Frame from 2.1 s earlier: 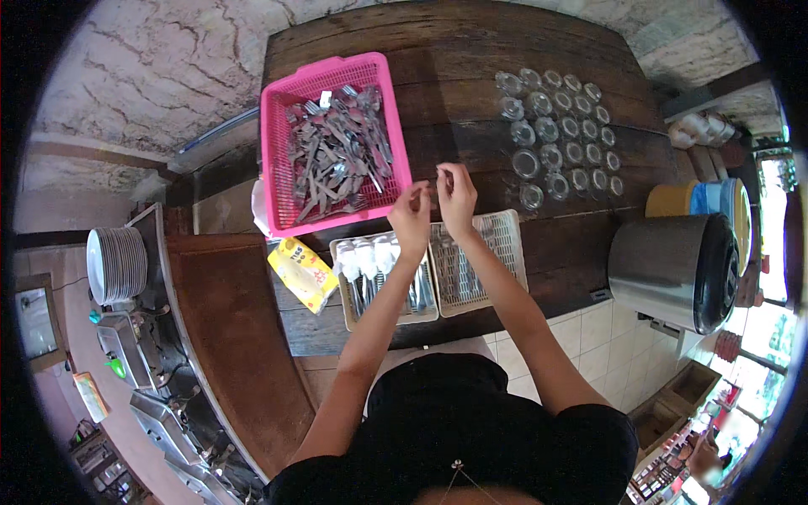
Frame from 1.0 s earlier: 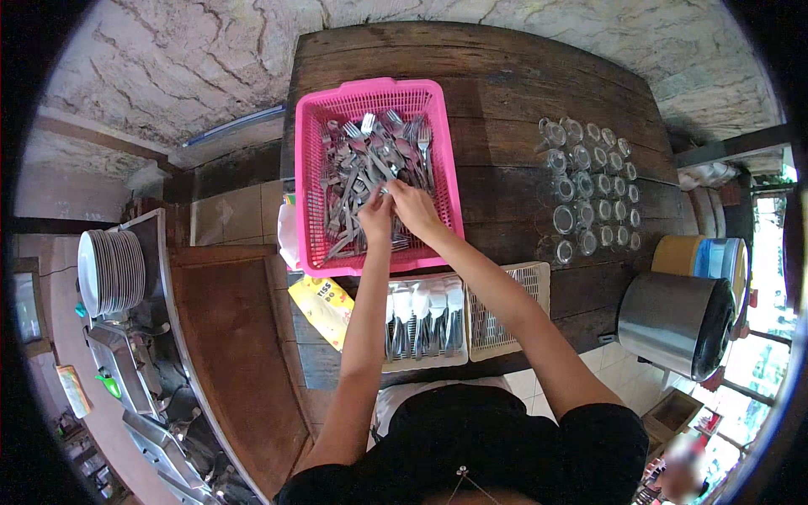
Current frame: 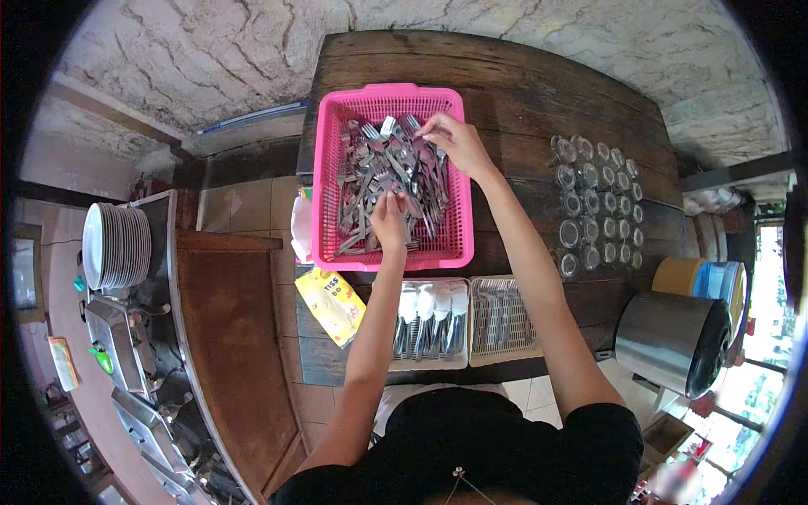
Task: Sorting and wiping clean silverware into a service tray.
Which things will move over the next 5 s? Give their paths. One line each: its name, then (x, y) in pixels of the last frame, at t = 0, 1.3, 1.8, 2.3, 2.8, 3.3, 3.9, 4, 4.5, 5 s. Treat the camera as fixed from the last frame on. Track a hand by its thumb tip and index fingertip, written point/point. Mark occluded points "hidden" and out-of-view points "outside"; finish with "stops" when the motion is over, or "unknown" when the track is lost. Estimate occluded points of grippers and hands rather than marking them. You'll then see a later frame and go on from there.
silver metal fork: (398, 199) (514, 307) (511, 306) (511, 305) hidden hidden hidden hidden hidden hidden
silver metal fork: (428, 158) (540, 323) (540, 307) (535, 306) hidden hidden hidden hidden hidden hidden
left hand: (389, 194)/(395, 185) (526, 300)/(523, 300) (521, 299)/(516, 298) (521, 302)/(520, 301) (480, 256)/(483, 252) (385, 200)/(391, 196) (356, 188)/(365, 185) (351, 188)/(359, 182) (357, 185)/(362, 179) (357, 178)/(356, 170)
right hand: (429, 141)/(429, 136) (548, 291)/(550, 285) (539, 280)/(539, 274) (528, 299)/(528, 292) (498, 264)/(502, 250) (408, 196)/(417, 192) (364, 173)/(360, 163) (359, 167)/(351, 152) (364, 159)/(353, 149) (366, 161)/(366, 155)

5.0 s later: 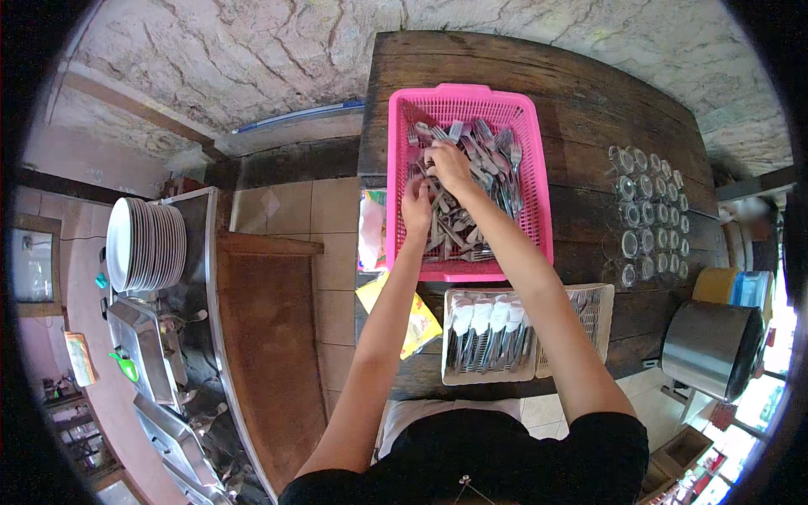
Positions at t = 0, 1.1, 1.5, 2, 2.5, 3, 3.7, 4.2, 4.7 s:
silver metal fork: (419, 192) (424, 207) (424, 213) (492, 268) (540, 339) (538, 327) (540, 322) hidden hidden
silver metal fork: hidden (449, 168) (450, 174) (514, 264) (563, 360) (549, 324) (548, 318) hidden hidden
left hand: (425, 183)/(422, 174) (421, 199)/(428, 198) (426, 211)/(432, 211) (500, 267)/(507, 267) (553, 324)/(552, 325) (542, 321)/(536, 316) (543, 317)/(539, 313) (514, 274)/(514, 261) (427, 202)/(430, 195)
right hand: (435, 165)/(435, 158) (442, 177)/(445, 170) (446, 168)/(447, 155) (511, 278)/(514, 254) (557, 350)/(568, 322) (542, 322)/(549, 307) (541, 315)/(541, 311) (540, 274)/(544, 271) (461, 179)/(461, 178)

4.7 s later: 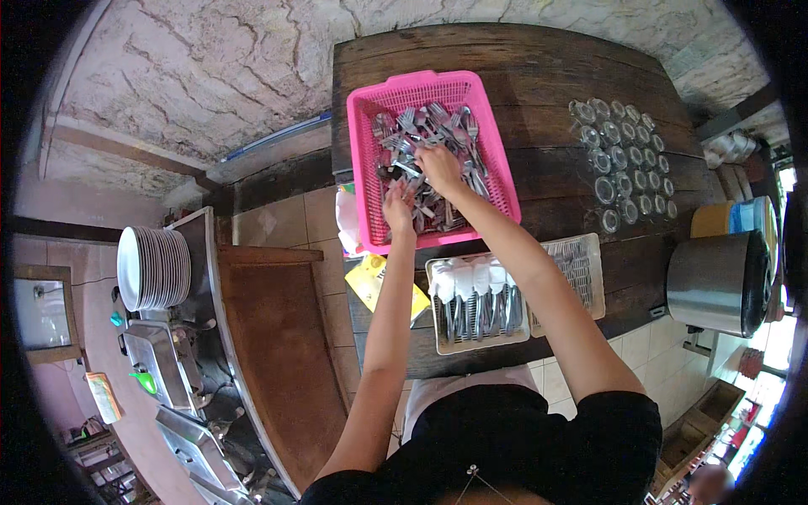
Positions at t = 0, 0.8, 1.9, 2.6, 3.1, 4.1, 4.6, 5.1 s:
silver metal fork: (403, 189) (351, 184) (454, 253) (536, 318) (525, 283) hidden hidden hidden
silver metal fork: hidden (380, 164) (479, 267) (542, 297) (535, 267) hidden hidden hidden
left hand: (394, 185)/(398, 179) (352, 184)/(357, 173) (453, 245)/(462, 234) (536, 305)/(538, 304) (531, 279)/(533, 279) (541, 260)/(537, 250) (425, 173)/(428, 163) (420, 162)/(426, 157)
right hand: (423, 159)/(422, 159) (373, 167)/(373, 162) (481, 237)/(486, 231) (545, 286)/(547, 282) (532, 254)/(536, 251) (549, 237)/(551, 231) (457, 149)/(462, 143) (450, 135)/(447, 130)

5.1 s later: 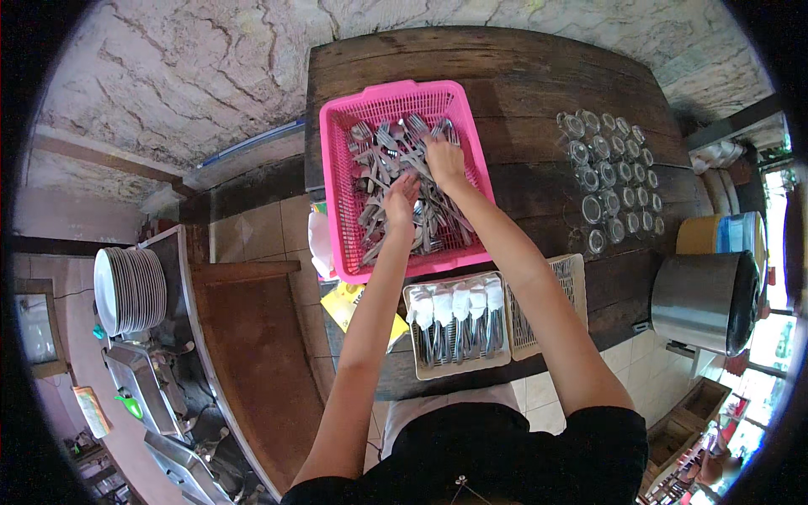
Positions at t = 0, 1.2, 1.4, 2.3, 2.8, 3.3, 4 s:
silver metal fork: hidden (372, 161) (372, 186) (348, 210) (340, 225) (463, 277) (530, 311)
silver metal fork: hidden hidden hidden (406, 212) (409, 204) (475, 287) (531, 316)
left hand: (399, 180)/(406, 173) (379, 157)/(385, 160) (371, 175)/(382, 176) (348, 195)/(347, 183) (339, 205)/(348, 198) (461, 254)/(473, 249) (531, 300)/(537, 304)
right hand: (432, 149)/(429, 144) (380, 134)/(376, 122) (399, 150)/(399, 146) (406, 227)/(406, 225) (417, 206)/(412, 199) (483, 282)/(476, 272) (535, 318)/(533, 312)

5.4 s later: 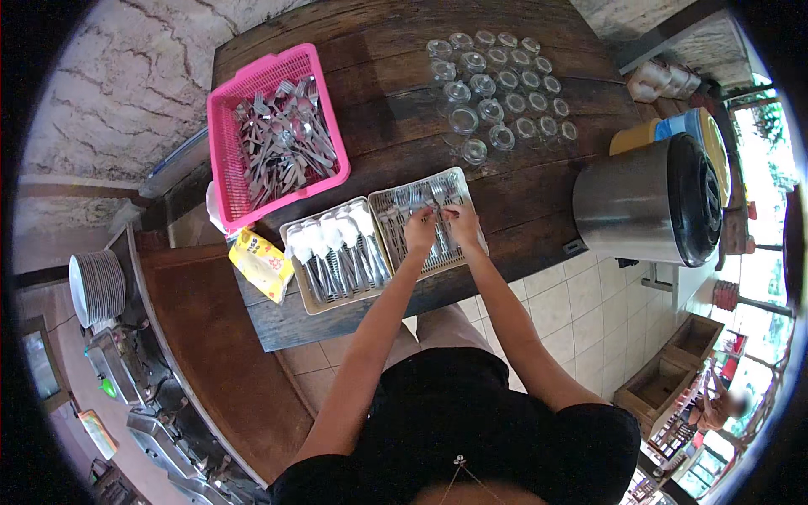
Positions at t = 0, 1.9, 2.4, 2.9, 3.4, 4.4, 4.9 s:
silver metal fork: hidden (273, 165) (316, 213) (434, 248) (415, 228) (429, 224) (428, 223)
silver metal fork: hidden (279, 162) (375, 188) (469, 225) (442, 230) stops
left hand: (434, 216)/(428, 208) (268, 156)/(279, 163) (308, 196)/(320, 197) (428, 232)/(430, 231) (411, 218)/(407, 213) (425, 211)/(419, 203) (430, 220)/(427, 216)
right hand: (445, 212)/(447, 207) (278, 161)/(273, 150) (379, 200)/(381, 193) (466, 219)/(468, 213) (440, 235)/(436, 227) (443, 234)/(446, 232) (443, 238)/(449, 232)

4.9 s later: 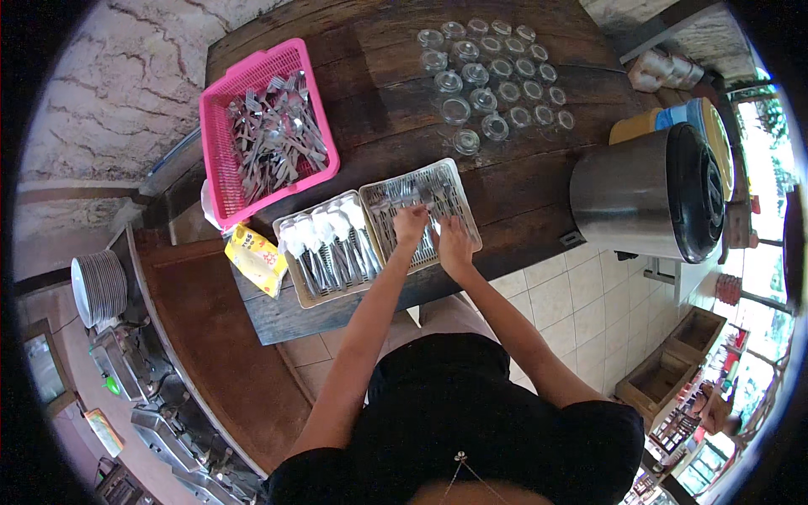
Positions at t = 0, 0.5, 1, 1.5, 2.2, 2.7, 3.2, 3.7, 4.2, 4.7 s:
silver metal fork: hidden hidden hidden (277, 149) (270, 147) (275, 149) (274, 173) (411, 244) (404, 214) (407, 214)
silver metal fork: hidden hidden hidden hidden hidden (298, 109) (315, 124) (420, 236) (419, 221) (420, 211)
left hand: (423, 212)/(421, 208) (389, 202)/(393, 196) (261, 165)/(268, 157) (267, 146)/(276, 141) (264, 146)/(266, 139) (270, 147)/(274, 142) (268, 167)/(273, 165) (410, 241)/(405, 234) (408, 218)/(404, 212) (410, 211)/(409, 214)
right hand: (437, 230)/(442, 224) (403, 222)/(405, 213) (300, 131)/(299, 126) (287, 125)/(288, 120) (259, 115)/(271, 115) (288, 110)/(290, 106) (314, 130)/(319, 128) (421, 230)/(421, 229) (418, 221)/(421, 219) (420, 213)/(423, 210)

